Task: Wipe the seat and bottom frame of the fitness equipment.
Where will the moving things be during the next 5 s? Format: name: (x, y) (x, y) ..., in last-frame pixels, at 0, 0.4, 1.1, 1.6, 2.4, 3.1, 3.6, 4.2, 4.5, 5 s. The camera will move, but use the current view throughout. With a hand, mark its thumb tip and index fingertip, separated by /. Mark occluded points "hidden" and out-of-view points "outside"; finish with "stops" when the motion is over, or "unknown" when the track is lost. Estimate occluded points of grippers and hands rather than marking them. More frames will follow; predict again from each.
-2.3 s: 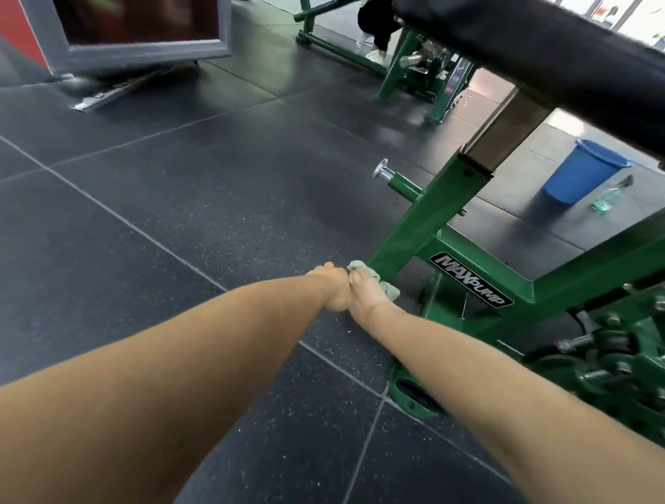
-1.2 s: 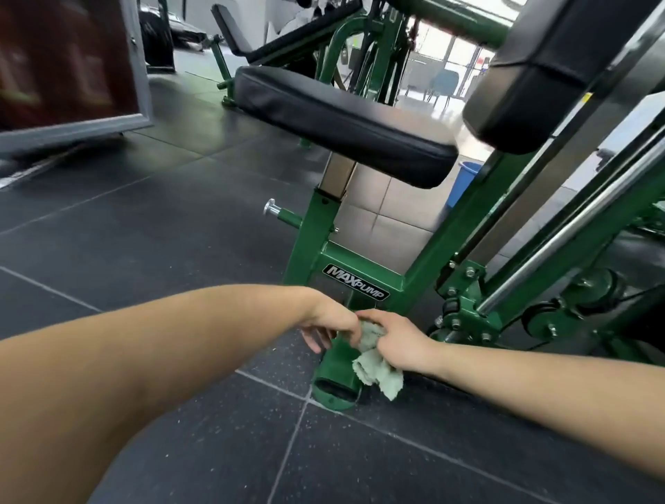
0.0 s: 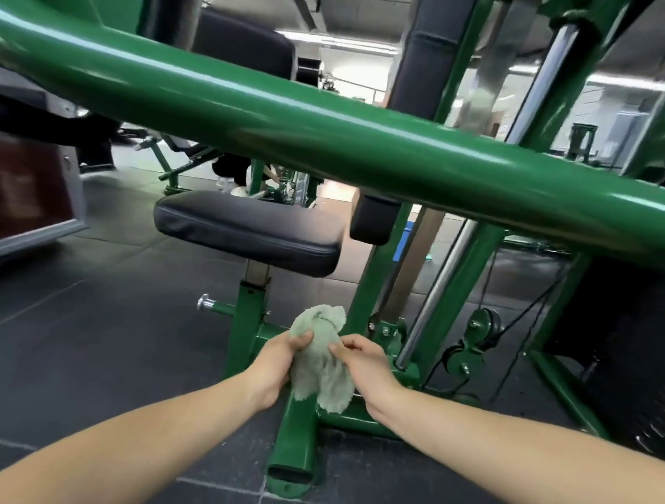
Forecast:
pale green cleaning cloth: (319, 356) (253, 396) hidden hidden outside outside outside outside outside outside
left hand: (310, 337)/(321, 338) (252, 370)/(260, 372) outside unknown
right hand: (332, 346)/(330, 350) (257, 382)/(255, 378) unknown

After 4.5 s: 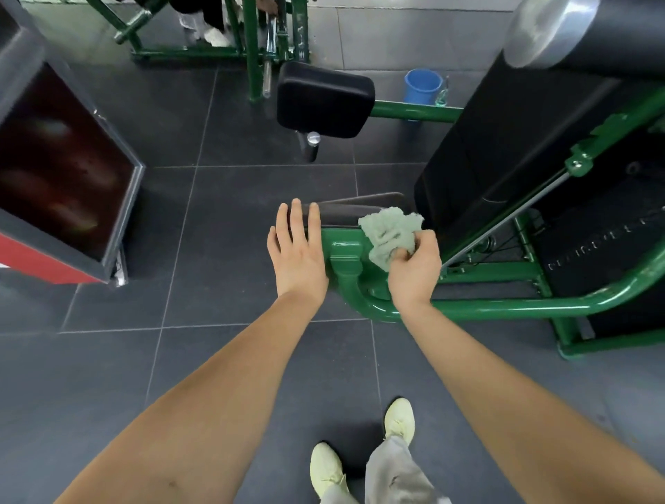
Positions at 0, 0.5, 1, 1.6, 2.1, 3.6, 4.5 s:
pale green cleaning cloth: (390, 234) (382, 236) (376, 264) (390, 265) (363, 227) (305, 251) (318, 285)
left hand: (310, 278)/(305, 207) (301, 269)/(304, 206) (302, 273)/(304, 207) (307, 272)/(305, 208) (307, 270)/(304, 206) (274, 244)/(287, 212) (276, 246)/(288, 248)
right hand: (408, 255)/(410, 245) (385, 256)/(386, 255) (375, 278)/(376, 279) (402, 281)/(400, 271) (391, 250)/(380, 234) (312, 274)/(302, 253) (315, 298)/(317, 282)

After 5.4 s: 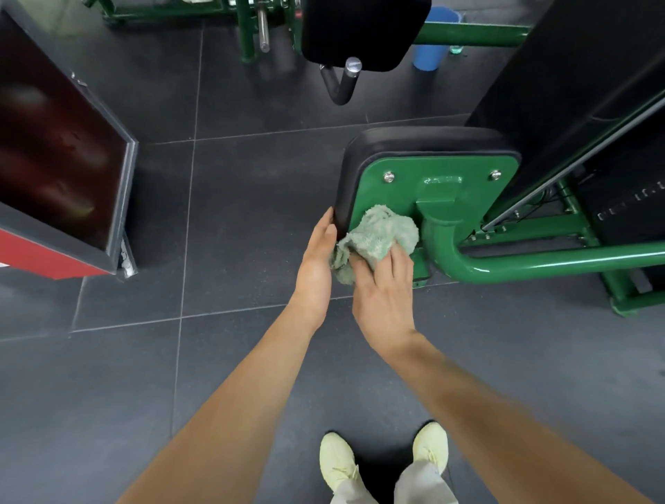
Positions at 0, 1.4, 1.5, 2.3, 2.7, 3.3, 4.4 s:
pale green cleaning cloth: (378, 236) (380, 227) (379, 229) (367, 288) (378, 218) (344, 254) (387, 200)
left hand: (334, 229)/(337, 213) (337, 246)/(346, 232) (337, 249)/(347, 237) (344, 261)/(354, 256) (351, 257)/(356, 264) (329, 272)/(337, 253) (370, 259)/(382, 215)
right hand: (373, 273)/(361, 254) (374, 245)/(369, 245) (374, 245)/(367, 246) (379, 296)/(378, 291) (365, 239)/(383, 226) (342, 266)/(337, 238) (391, 241)/(391, 214)

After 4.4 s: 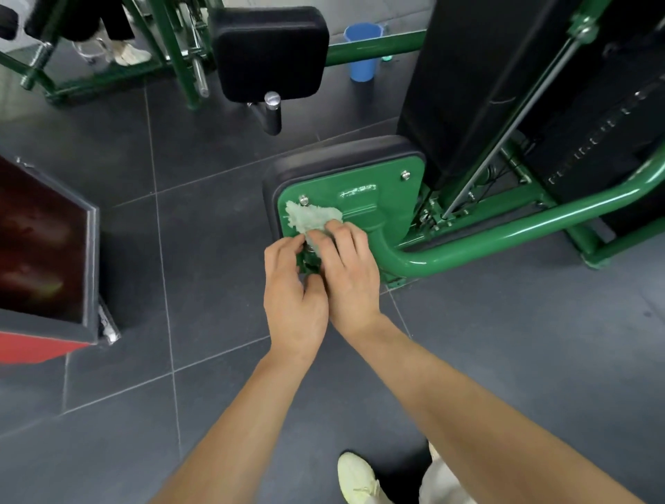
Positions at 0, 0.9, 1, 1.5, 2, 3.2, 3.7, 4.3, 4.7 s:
pale green cleaning cloth: (312, 220) (422, 168) (418, 168) (407, 208) (390, 232) (404, 250) (454, 241) (480, 228) (442, 240)
left hand: (306, 280)/(307, 237) (387, 224)/(359, 149) (382, 224)/(361, 148) (364, 235)/(358, 150) (350, 246)/(357, 154) (384, 228)/(356, 155) (367, 242)/(355, 156) (377, 245)/(357, 158) (408, 235)/(371, 160)
right hand: (326, 258)/(319, 233) (416, 191)/(420, 173) (405, 205)/(405, 188) (386, 242)/(388, 218) (365, 253)/(387, 240) (410, 274)/(392, 230) (450, 276)/(421, 247) (497, 261)/(456, 231) (438, 275)/(409, 236)

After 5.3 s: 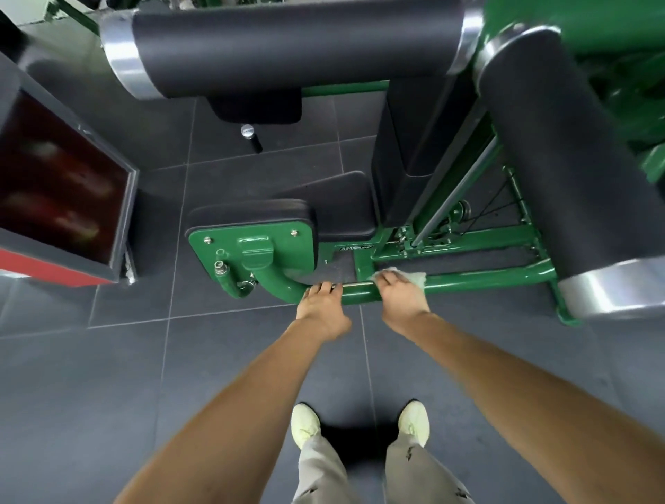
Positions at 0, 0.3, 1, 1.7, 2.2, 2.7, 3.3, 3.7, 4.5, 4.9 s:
pale green cleaning cloth: (403, 276) (379, 278) (355, 288) (378, 285) (481, 272) (513, 267) (551, 255) (622, 182) outside outside
left hand: (343, 319)/(338, 282) (346, 327)/(336, 280) (347, 334)/(336, 284) (369, 329)/(344, 287) (403, 322)/(385, 279) (464, 311)/(442, 270) (523, 300)/(504, 260) (583, 292)/(572, 251) (656, 189)/(643, 138) outside
right hand: (390, 305)/(376, 273) (395, 303)/(370, 274) (375, 313)/(349, 283) (383, 318)/(367, 283) (473, 296)/(455, 270) (520, 286)/(496, 264) (549, 278)/(528, 259) (621, 215)/(605, 192) outside (636, 197)/outside

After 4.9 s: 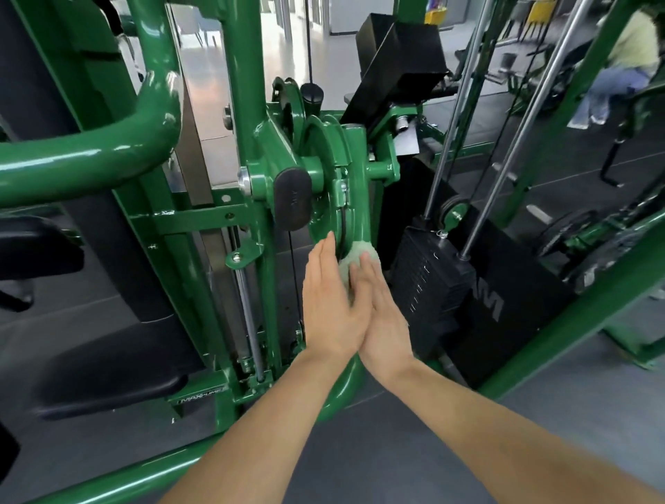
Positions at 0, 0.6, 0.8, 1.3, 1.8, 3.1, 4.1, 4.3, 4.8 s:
pale green cleaning cloth: (359, 258) (364, 236) (363, 168) (369, 219) (372, 212) (302, 108) (324, 129) (323, 125) (310, 119)
left hand: (359, 268)/(331, 237) (335, 232)/(330, 253) (336, 232)/(329, 253) (335, 233)/(331, 254) (335, 232)/(330, 251) (270, 189)/(295, 127) (305, 179)/(298, 171) (303, 173)/(298, 170) (299, 166)/(294, 163)
right hand: (349, 314)/(355, 263) (376, 295)/(353, 248) (382, 230)/(352, 178) (364, 273)/(351, 240) (367, 262)/(349, 228) (310, 124)/(315, 115) (307, 105)/(311, 119) (301, 100)/(310, 120) (335, 155)/(301, 132)

